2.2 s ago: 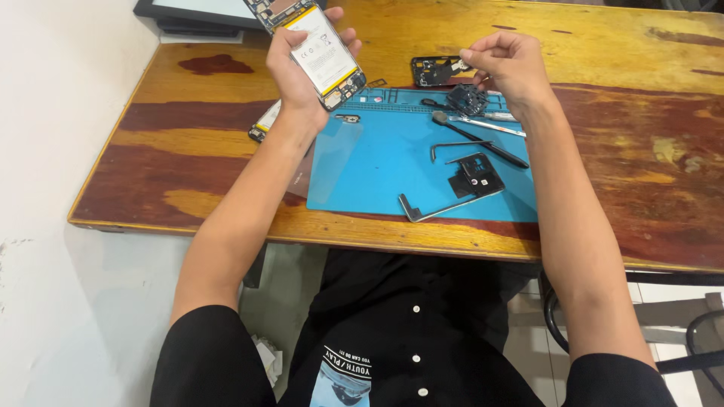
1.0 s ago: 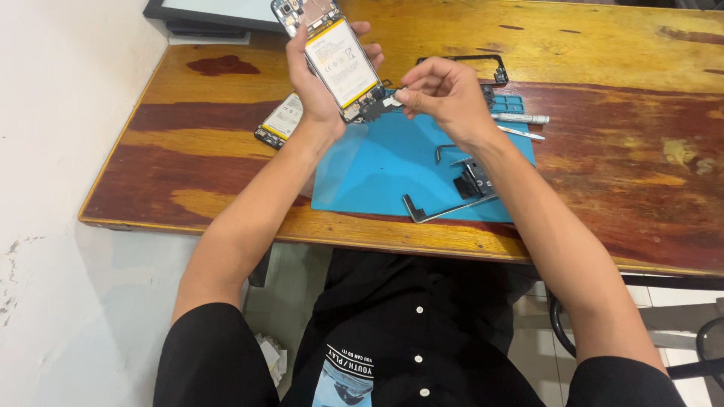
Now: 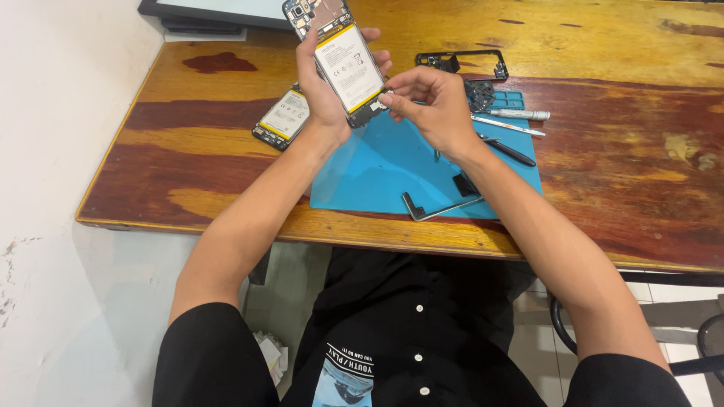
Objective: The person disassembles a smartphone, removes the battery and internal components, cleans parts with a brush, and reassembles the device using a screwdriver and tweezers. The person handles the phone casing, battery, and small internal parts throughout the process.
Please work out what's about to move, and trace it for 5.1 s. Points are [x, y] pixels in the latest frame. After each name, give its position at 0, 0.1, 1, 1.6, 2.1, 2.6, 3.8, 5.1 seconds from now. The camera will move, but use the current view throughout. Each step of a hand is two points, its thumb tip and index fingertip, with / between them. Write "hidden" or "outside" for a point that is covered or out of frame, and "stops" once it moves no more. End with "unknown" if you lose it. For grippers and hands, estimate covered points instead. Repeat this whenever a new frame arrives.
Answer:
opened smartphone with white battery and copper shield: [344, 62] [344, 63] [320, 46] [320, 46] [320, 46] [323, 48] [329, 51] [329, 51]
small flat black cover plate: [369, 111] [368, 112] [396, 149] [396, 144] [396, 144] [396, 144] [393, 121] [388, 121]
small black and silver speaker module: [438, 101] [438, 101] [438, 101] [438, 101] [434, 121] [429, 142] hidden [401, 163]
left hand: [309, 32]/[362, 28] [308, 31]/[363, 28] [278, 13]/[331, 4] [278, 12]/[331, 7] [278, 14]/[327, 9] [283, 15]/[337, 11] [291, 16]/[346, 15] [291, 17]/[343, 13]
right hand: [384, 98]/[386, 87] [385, 99]/[387, 87] [392, 135]/[400, 133] [479, 70]/[485, 69] [460, 91]/[457, 85] [447, 133]/[440, 130] [392, 144]/[407, 122] [404, 172]/[402, 158]

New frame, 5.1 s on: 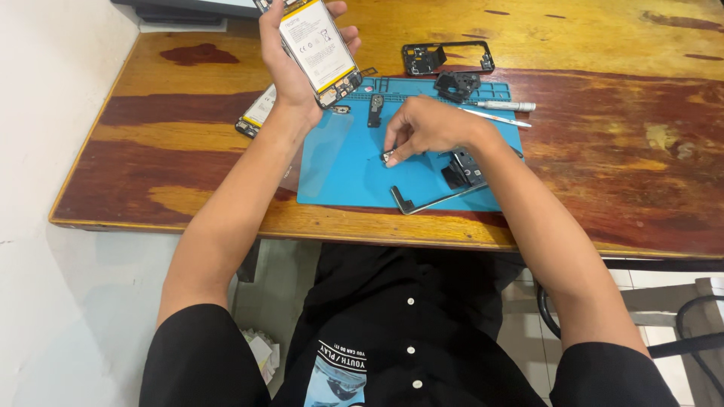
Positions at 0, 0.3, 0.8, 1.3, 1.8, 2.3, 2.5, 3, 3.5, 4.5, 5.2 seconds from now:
opened smartphone with white battery and copper shield: [313, 42] [314, 42] [312, 43] [316, 49] [326, 49] [337, 55] [327, 51] [323, 49] [326, 49] [334, 53] [337, 55]
small black and silver speaker module: [389, 156] [386, 155] [385, 148] [389, 128] [393, 70] [365, 100] [363, 95] [347, 105] [346, 103] [343, 110] [344, 112]
left hand: [272, 6]/[327, 2] [275, 6]/[331, 5] [272, 6]/[321, 6] [277, 11]/[327, 9] [288, 15]/[345, 18] [303, 20]/[362, 27] [288, 20]/[347, 19] [281, 19]/[337, 9] [286, 16]/[341, 6] [295, 17]/[353, 18] [300, 16]/[357, 19]
right hand: [392, 166]/[389, 151] [389, 163]/[387, 154] [368, 147]/[384, 153] [372, 119]/[384, 128] [394, 69]/[384, 63] [367, 102]/[370, 84] [368, 100]/[374, 80] [361, 111]/[359, 100] [366, 113]/[354, 92] [360, 121]/[350, 101] [365, 123]/[352, 103]

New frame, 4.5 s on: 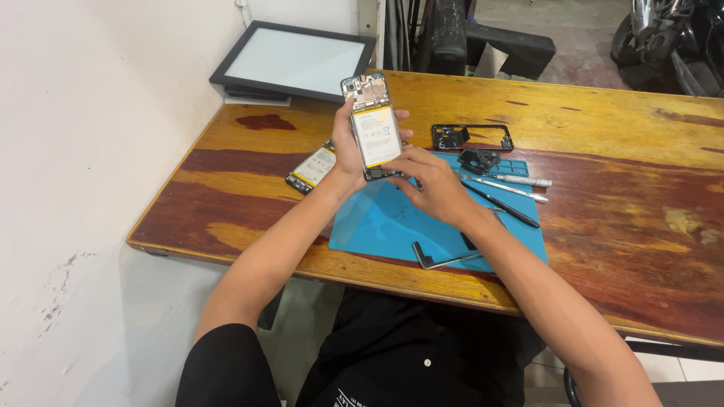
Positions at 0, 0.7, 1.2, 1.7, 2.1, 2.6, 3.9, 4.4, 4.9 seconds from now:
right hand: [392, 184]/[384, 166] [396, 186]/[386, 168] [397, 184]/[385, 167] [392, 183]/[386, 172] [393, 183]/[386, 171] [392, 183]/[387, 174] [390, 187]/[387, 176] [388, 190]/[386, 166] [396, 166]/[406, 164]

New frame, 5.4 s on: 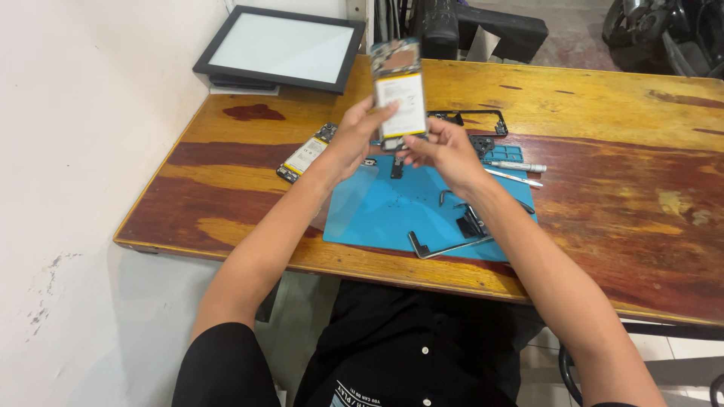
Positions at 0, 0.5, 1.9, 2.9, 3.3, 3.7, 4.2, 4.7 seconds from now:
opened smartphone with white battery and copper shield: [400, 96] [415, 95] [376, 106] stops
small black and silver speaker module: [393, 144] [410, 141] [379, 136] stops
black-handled brush: [521, 205] [521, 205] [521, 205] [469, 189] [399, 204] [398, 210] [427, 183] [433, 177]
left hand: [393, 105]/[401, 99] [408, 137]/[408, 107] [369, 103]/[375, 102] stops
right hand: [408, 139]/[402, 132] [419, 136]/[414, 130] [489, 168]/[493, 164] [477, 180]/[476, 173] [432, 198]/[427, 193] [424, 209]/[433, 215] [435, 182]/[440, 184] [431, 175]/[441, 177]

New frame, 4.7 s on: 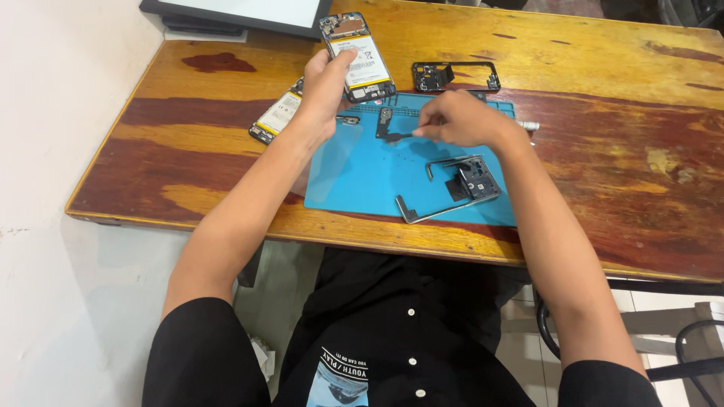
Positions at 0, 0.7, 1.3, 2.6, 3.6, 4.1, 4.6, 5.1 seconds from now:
opened smartphone with white battery and copper shield: [359, 58] [358, 58] [359, 59] [358, 60] [362, 56] [370, 54] [394, 57] [394, 61]
small black and silver speaker module: [362, 93] [362, 94] [363, 95] [361, 97] [368, 102] [374, 105] [393, 111] [398, 115]
black-handled brush: [432, 132] [444, 128] [446, 126] [438, 133] [497, 139] [503, 136] stops
left hand: [351, 51]/[357, 53] [352, 53]/[359, 53] [352, 52]/[358, 55] [350, 52]/[356, 53] [369, 68]/[361, 52] [379, 68]/[369, 48] [399, 89]/[382, 48] [402, 108]/[380, 50]
right hand: [416, 135]/[427, 137] [429, 134]/[435, 132] [430, 130]/[436, 129] [417, 139]/[425, 141] [484, 141]/[484, 133] [432, 95]/[436, 97] [407, 101]/[404, 101] [411, 93]/[409, 103]

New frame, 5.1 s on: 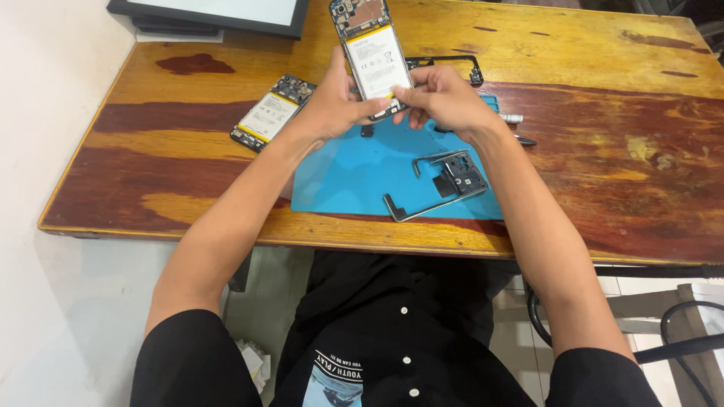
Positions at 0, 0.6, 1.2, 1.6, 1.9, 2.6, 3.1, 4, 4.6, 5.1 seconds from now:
opened smartphone with white battery and copper shield: [376, 58] [381, 57] [370, 69] [370, 72] [372, 68] [378, 63] [377, 58] [338, 43] [377, 73] [372, 65]
small black and silver speaker module: [382, 112] [391, 113] [380, 124] [381, 124] [382, 121] [392, 112] [393, 112] [364, 84] [375, 126] [373, 119]
silver precision screwdriver: [508, 119] [508, 119] [508, 119] [508, 119] [508, 119] hidden hidden [485, 117] [467, 91] [428, 129]
left hand: [386, 105]/[361, 47] [392, 106]/[366, 45] [391, 110]/[362, 69] [390, 110]/[361, 77] [393, 107]/[364, 67] [390, 109]/[362, 57] [392, 102]/[368, 49] [365, 74]/[339, 33] [382, 122]/[374, 54] [380, 109]/[371, 54]
right hand: [394, 89]/[393, 99] [414, 91]/[410, 100] [402, 101]/[402, 108] [400, 100]/[396, 108] [400, 100]/[400, 105] [404, 95]/[405, 98] [405, 88]/[407, 95] [487, 120]/[482, 107] [465, 82]/[462, 79] [429, 163]/[427, 153]

